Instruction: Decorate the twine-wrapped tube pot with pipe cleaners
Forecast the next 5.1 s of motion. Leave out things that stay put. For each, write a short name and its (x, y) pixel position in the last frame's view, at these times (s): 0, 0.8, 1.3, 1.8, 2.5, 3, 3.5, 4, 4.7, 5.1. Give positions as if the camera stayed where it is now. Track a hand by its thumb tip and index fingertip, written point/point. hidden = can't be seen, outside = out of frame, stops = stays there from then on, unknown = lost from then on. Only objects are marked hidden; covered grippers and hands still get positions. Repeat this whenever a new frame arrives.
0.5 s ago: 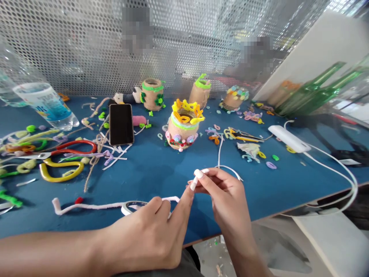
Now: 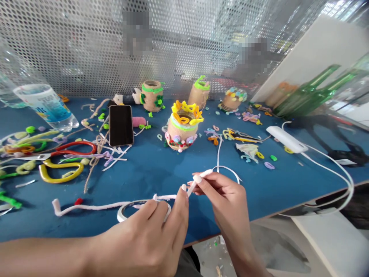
pale pink pipe cleaner: (167, 197) (167, 195) (167, 191) (175, 192) (176, 189) (174, 192) (178, 193) (178, 197) (186, 192) (189, 193)
white tape roll: (143, 211) (146, 206) (152, 200) (158, 198) (162, 197) hidden hidden hidden (158, 198) (144, 194)
left hand: (179, 231)/(189, 206) (178, 229)/(190, 206) (173, 230)/(186, 206) (171, 217)/(189, 196) (169, 213)/(185, 195) (161, 206)/(180, 190) (163, 213)/(185, 195) (162, 213)/(186, 194) (162, 224)/(178, 201) (163, 222)/(182, 202)

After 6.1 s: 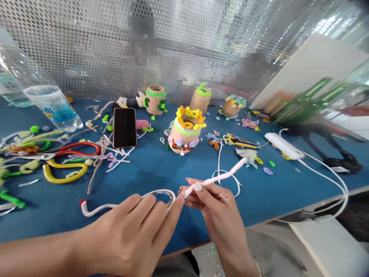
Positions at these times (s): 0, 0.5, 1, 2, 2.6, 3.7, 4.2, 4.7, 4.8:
pale pink pipe cleaner: (189, 192) (186, 190) (185, 189) (182, 190) (183, 191) (187, 190) (189, 191) (199, 186) (201, 184)
white tape roll: (156, 199) (145, 196) (156, 195) (146, 196) (144, 203) (156, 196) (149, 194) (159, 196) (159, 195)
left hand: (164, 225)/(181, 202) (166, 218)/(178, 197) (162, 209)/(179, 190) (161, 214)/(175, 194) (162, 224)/(179, 202) (159, 213)/(178, 194) stops
right hand: (192, 183)/(187, 181) (190, 181)/(185, 181) (191, 180)/(186, 182) (182, 186)/(178, 185) (187, 180)/(184, 185) (194, 181)/(191, 185) (195, 182)/(193, 186) (186, 180)/(180, 182) (188, 179)/(182, 181)

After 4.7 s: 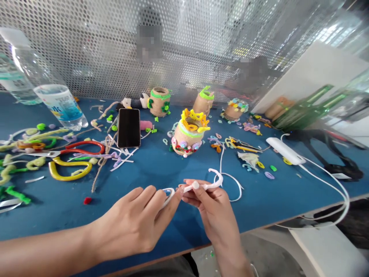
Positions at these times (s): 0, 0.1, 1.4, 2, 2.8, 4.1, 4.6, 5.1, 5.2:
pale pink pipe cleaner: (203, 187) (205, 186) (210, 188) (214, 188) (217, 189) (220, 189) (220, 189) (220, 196) (220, 196)
white tape roll: (164, 195) (164, 195) (151, 199) (152, 192) (152, 197) (147, 198) (147, 205) (144, 199) (144, 199)
left hand: (164, 209)/(181, 191) (164, 210)/(182, 192) (165, 227)/(178, 205) (162, 217)/(176, 197) (159, 223)/(177, 200) (157, 220)/(174, 201) (159, 229)/(176, 205) (159, 222)/(174, 201) (157, 224)/(173, 201)
right hand: (190, 181)/(184, 183) (192, 180)/(185, 182) (190, 180)/(184, 181) (195, 181)/(188, 184) (190, 182)/(185, 188) (190, 181)/(187, 189) (187, 180)/(186, 188) (182, 189)/(176, 191) (179, 191)/(175, 193)

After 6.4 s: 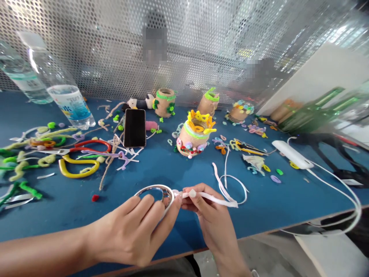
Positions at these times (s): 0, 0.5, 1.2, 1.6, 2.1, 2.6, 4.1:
pale pink pipe cleaner: (231, 204) (233, 204) (229, 207) (234, 208) (234, 210) (228, 217) (225, 177)
left hand: (165, 221)/(178, 201) (158, 224)/(174, 203) (157, 220)/(170, 200) (155, 221)/(173, 201) (154, 228)/(174, 205) (156, 225)/(174, 199) (156, 214)/(175, 197)
right hand: (187, 187)/(184, 195) (190, 189)/(191, 200) (178, 190)/(175, 194) (187, 185)/(186, 191) (189, 185)/(188, 190) (187, 192)/(181, 184) (198, 181)/(183, 182)

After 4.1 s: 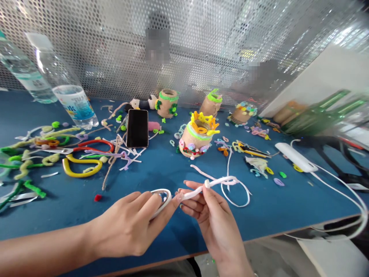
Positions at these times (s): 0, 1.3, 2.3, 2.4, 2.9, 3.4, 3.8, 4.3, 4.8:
pale pink pipe cleaner: (229, 179) (233, 196) (234, 193) (234, 193) (233, 199) (235, 201) (239, 203) (239, 204) (235, 207)
white tape roll: (158, 200) (156, 201) (150, 203) (150, 203) (148, 199) (154, 200) (156, 201) (150, 194) (159, 200)
left hand: (160, 216)/(179, 199) (162, 229)/(177, 209) (160, 230)/(176, 207) (159, 231)/(176, 209) (158, 224)/(176, 201) (160, 222)/(176, 201) (156, 223)/(176, 205) (156, 220)/(175, 202) (158, 210)/(171, 198)
right hand: (202, 183)/(187, 183) (194, 186)/(189, 174) (182, 195)/(180, 193) (182, 194)/(180, 191) (184, 194)/(183, 193) (182, 193)/(177, 197) (190, 192)/(184, 198) (191, 194)/(187, 202) (178, 197)/(176, 193)

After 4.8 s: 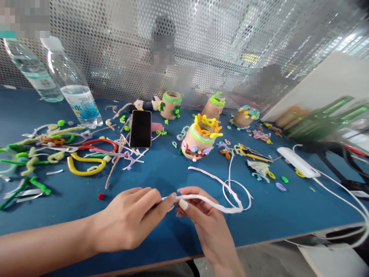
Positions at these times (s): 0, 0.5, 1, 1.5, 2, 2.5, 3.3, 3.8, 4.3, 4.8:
pale pink pipe cleaner: (238, 210) (231, 212) (231, 213) (228, 209) (224, 204) (209, 218) (211, 209) (198, 176) stops
white tape roll: (161, 200) (146, 218) (146, 224) (150, 219) (165, 211) (136, 210) (92, 208) stops
left hand: (162, 210)/(174, 199) (168, 196)/(170, 202) (170, 199)/(166, 206) (171, 199)/(163, 206) (164, 200)/(168, 210) unknown
right hand: (181, 198)/(179, 194) (175, 226)/(174, 193) (175, 206)/(167, 208) (175, 207)/(167, 203) (172, 203)/(184, 218) (177, 172)/(179, 180) (160, 185)/(153, 185) (144, 150)/(148, 147) (135, 141)/(139, 140) (136, 143)/(143, 143)

